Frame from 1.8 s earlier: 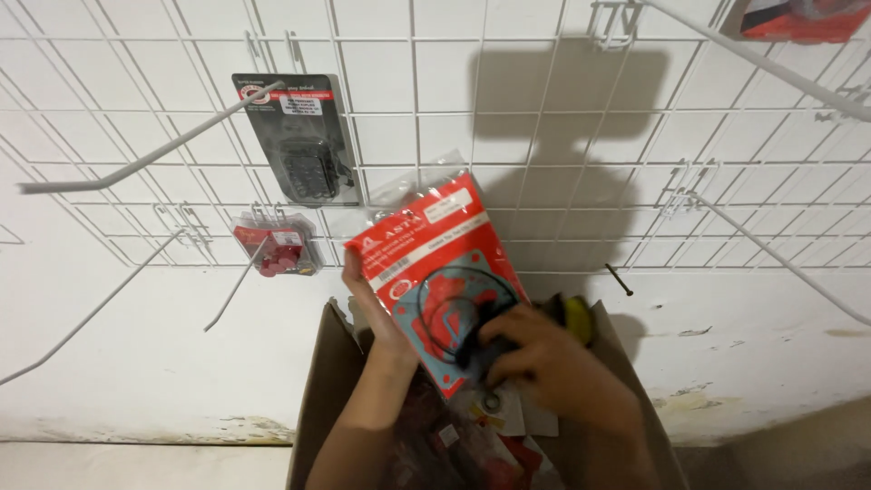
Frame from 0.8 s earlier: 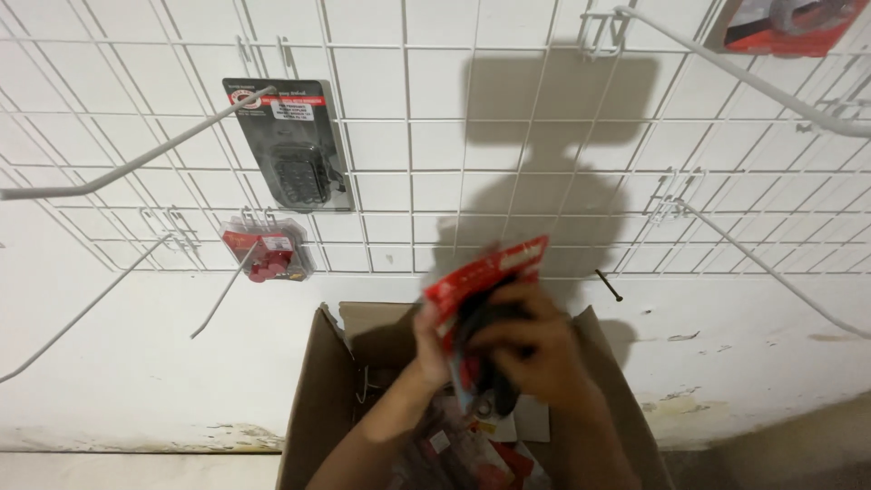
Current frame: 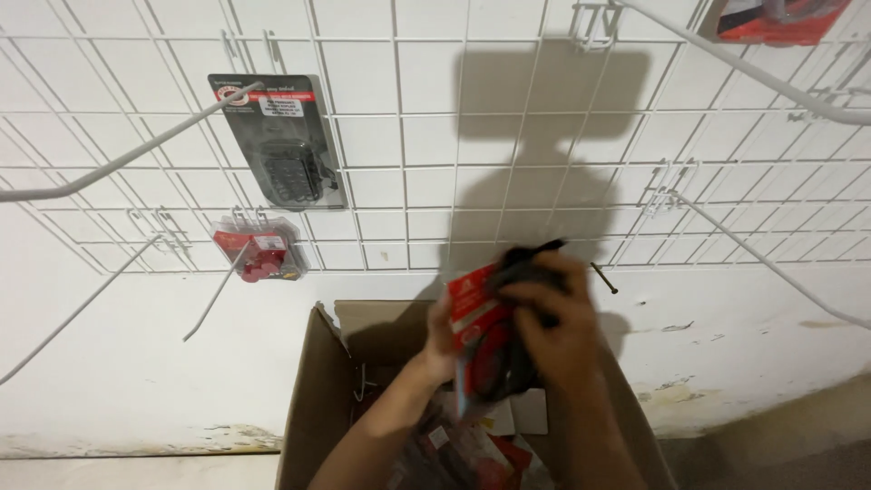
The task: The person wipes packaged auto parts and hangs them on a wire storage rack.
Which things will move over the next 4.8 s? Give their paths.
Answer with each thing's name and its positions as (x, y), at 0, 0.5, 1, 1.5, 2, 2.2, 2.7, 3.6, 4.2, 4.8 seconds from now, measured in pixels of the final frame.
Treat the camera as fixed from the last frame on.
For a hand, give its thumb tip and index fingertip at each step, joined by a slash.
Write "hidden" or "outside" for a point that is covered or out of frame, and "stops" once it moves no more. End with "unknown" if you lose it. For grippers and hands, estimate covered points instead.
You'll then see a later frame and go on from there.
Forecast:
red ASTA gasket package: (476, 324) (478, 332) (473, 336) (474, 331) (467, 323) (460, 309) (459, 298) (481, 316) (452, 277) (447, 282)
dark gray and yellow cloth: (524, 306) (495, 319) (499, 318) (497, 310) (527, 302) (520, 322) (521, 308) (524, 300) (466, 343) (529, 311)
left hand: (437, 291)/(509, 264) (442, 300)/(507, 303) (453, 293)/(503, 294) (454, 292)/(502, 295) (412, 282)/(474, 273) (401, 267)/(464, 256) (389, 269)/(456, 246) (427, 272)/(498, 255) (388, 277)/(451, 253) (345, 279)/(426, 244)
right hand: (528, 304)/(520, 282) (500, 322)/(486, 301) (497, 324)/(485, 300) (500, 318)/(489, 293) (519, 318)/(506, 299) (519, 320)/(507, 309) (510, 323)/(497, 307) (517, 303)/(507, 285) (467, 374)/(457, 363) (503, 300)/(530, 262)

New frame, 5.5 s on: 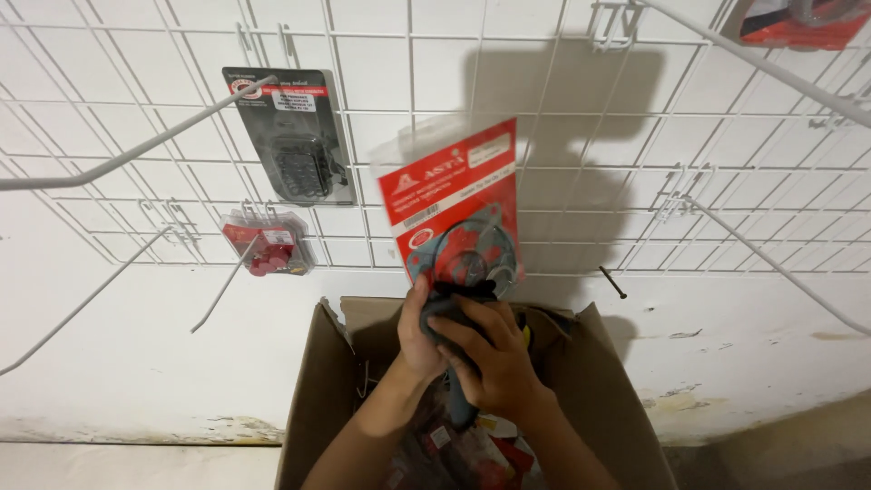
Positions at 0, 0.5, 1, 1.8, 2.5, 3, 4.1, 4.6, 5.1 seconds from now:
red ASTA gasket package: (456, 218) (459, 217) (445, 224) (484, 237) (495, 249) (510, 264) (508, 293) (526, 283) (532, 288)
dark gray and yellow cloth: (457, 333) (460, 324) (496, 302) (502, 307) (547, 294) (566, 293) (495, 320) (500, 316) (503, 315)
left hand: (416, 281)/(464, 266) (403, 267)/(467, 269) (388, 256)/(446, 238) (427, 278)/(486, 264) (439, 274)/(494, 259) (449, 293)/(502, 303) (440, 298)/(510, 295) (462, 298)/(506, 291) (464, 298)/(521, 303)
right hand: (443, 347)/(437, 321) (453, 357)/(433, 342) (500, 352)/(465, 342) (505, 340)/(472, 320) (536, 295)/(535, 267) (552, 277)/(576, 245) (493, 303)/(493, 275) (496, 307)/(493, 281) (487, 316)/(483, 293)

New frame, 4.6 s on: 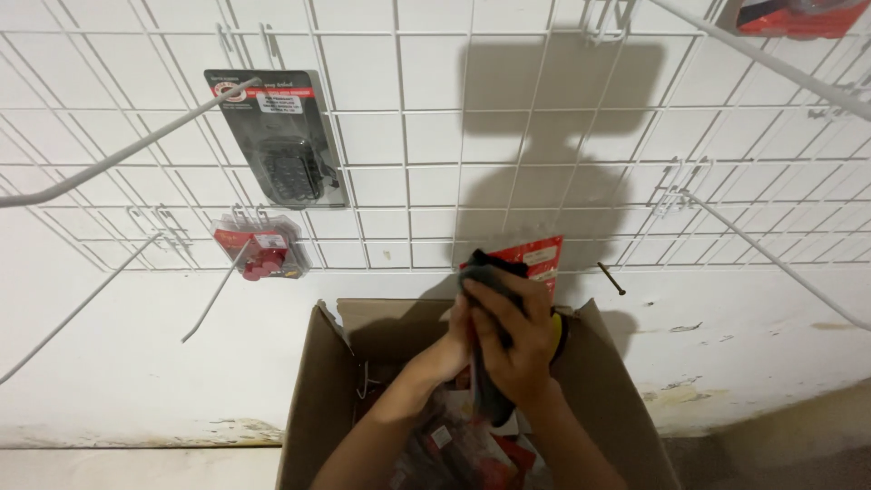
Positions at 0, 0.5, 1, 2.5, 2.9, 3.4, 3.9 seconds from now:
red ASTA gasket package: (520, 279) (526, 283) (518, 280) (479, 337) (446, 308) (484, 288) (581, 337)
dark gray and yellow cloth: (493, 313) (496, 311) (495, 310) (508, 315) (483, 338) (458, 444) (458, 444)
left hand: (455, 295)/(500, 287) (457, 296)/(515, 299) (452, 296)/(503, 297) (473, 317)/(500, 281) (419, 308)/(445, 261) (515, 337)/(494, 270) (544, 273)/(493, 208)
right hand: (488, 304)/(485, 278) (479, 313)/(474, 290) (477, 312)/(472, 288) (497, 306)/(502, 275) (466, 336)/(475, 314) (552, 314)/(503, 286) (691, 294)/(646, 282)

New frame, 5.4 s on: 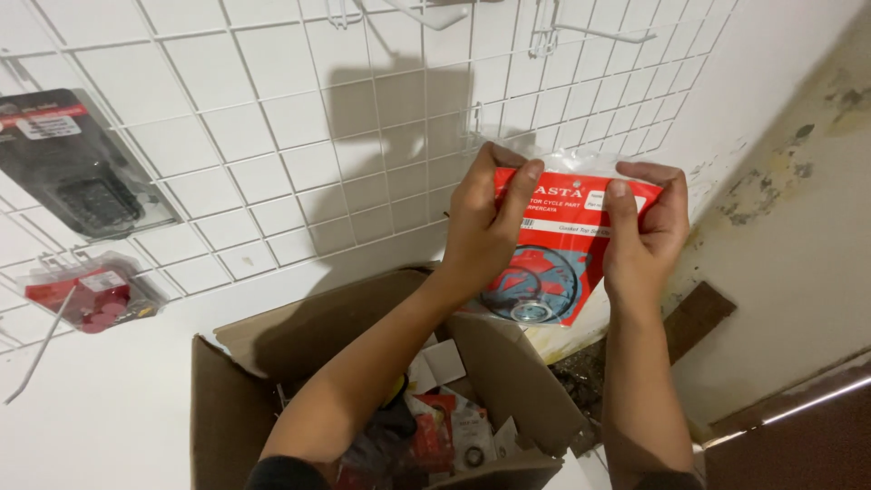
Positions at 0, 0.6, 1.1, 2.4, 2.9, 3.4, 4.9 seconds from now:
red ASTA gasket package: (547, 238) (550, 252) (563, 277) (481, 197) (473, 195) (482, 193) (435, 189)
left hand: (533, 167)/(525, 171) (535, 168)/(530, 169) (529, 173)/(533, 180) (453, 180)/(445, 170) (451, 203)/(442, 184) (446, 208)/(441, 189) (370, 333)/(377, 327)
right hand: (623, 180)/(630, 174) (614, 174)/(618, 163) (601, 174)/(592, 172) (508, 153)/(519, 134) (503, 172)/(533, 140) (517, 162)/(532, 136) (380, 429)/(344, 402)

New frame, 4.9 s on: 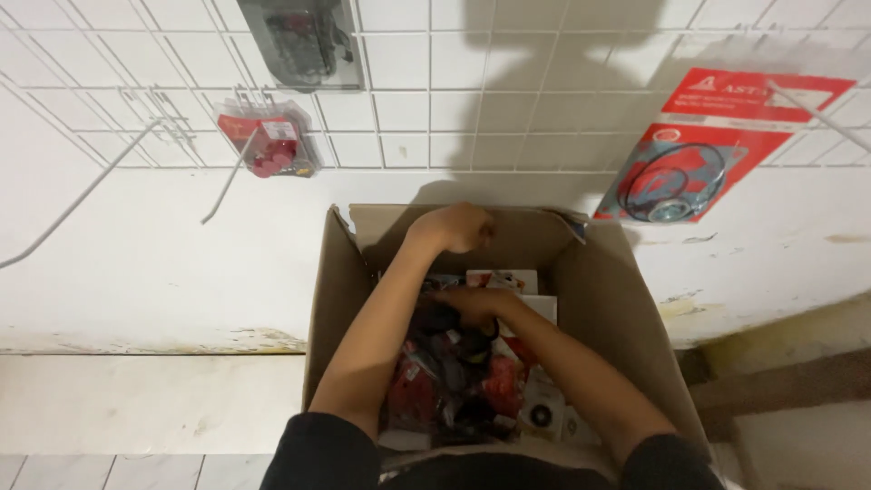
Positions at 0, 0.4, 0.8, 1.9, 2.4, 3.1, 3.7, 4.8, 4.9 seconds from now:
dark gray and yellow cloth: (456, 333) (495, 290) (498, 293) (521, 150) (535, 139) (539, 139) (533, 138) (498, 210) (503, 219)
small white and yellow bearing package: hidden hidden hidden (486, 162) (487, 169) (485, 172) (482, 155) (451, 141) (457, 147)
left hand: (481, 239)/(488, 235) (459, 249)/(457, 251) (456, 271)/(460, 266) (448, 96)/(521, 108) (445, 111)/(523, 115) (450, 120)/(502, 131) (450, 96)/(527, 103) (391, 126)/(438, 82) (405, 134)/(451, 93)
right hand: (454, 330)/(426, 291) (496, 275)/(483, 251) (497, 273)/(476, 248) (539, 162)/(519, 103) (537, 170)/(515, 122) (545, 170)/(523, 128) (544, 173)/(513, 138) (495, 219)/(490, 187) (494, 214)/(486, 179)

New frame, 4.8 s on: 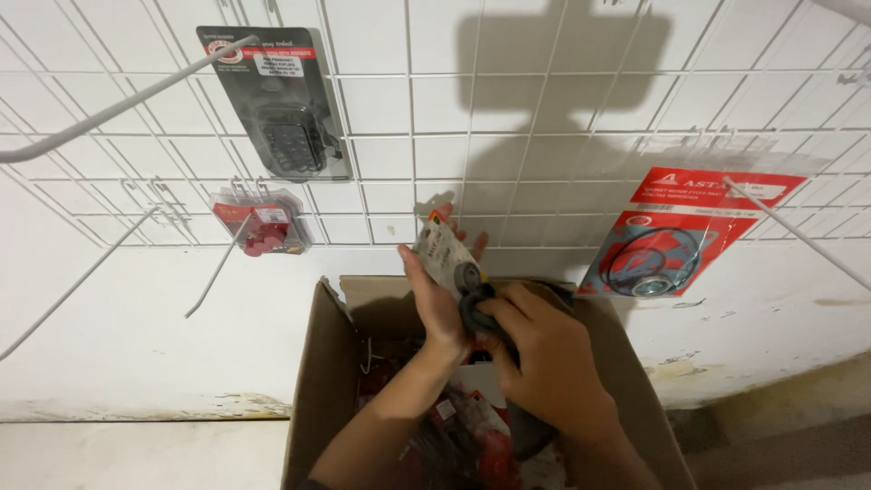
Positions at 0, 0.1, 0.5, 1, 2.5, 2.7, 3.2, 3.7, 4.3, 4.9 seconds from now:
dark gray and yellow cloth: (493, 327) (497, 338) (529, 320) (500, 313) (503, 292) (523, 279) (506, 286) (491, 292) (512, 278) (520, 277)
small white and yellow bearing package: (450, 261) (456, 265) (440, 259) (459, 257) (483, 283) (491, 286) (484, 289) (474, 282) (475, 280) (488, 289)
left hand: (397, 250)/(441, 210) (409, 256)/(452, 218) (374, 236)/(447, 197) (403, 223)/(473, 205) (470, 240)/(533, 233) (462, 240)/(516, 245) (463, 244)/(521, 251) (448, 232)/(516, 232) (454, 232)/(504, 221) (461, 237)/(523, 233)
right hand: (490, 337)/(485, 308) (488, 334)/(481, 303) (518, 315)/(509, 282) (511, 326)/(496, 291) (511, 297)/(503, 258) (528, 286)/(521, 249) (515, 294)/(502, 261) (513, 303)/(487, 274) (522, 297)/(504, 261) (528, 286)/(519, 251)

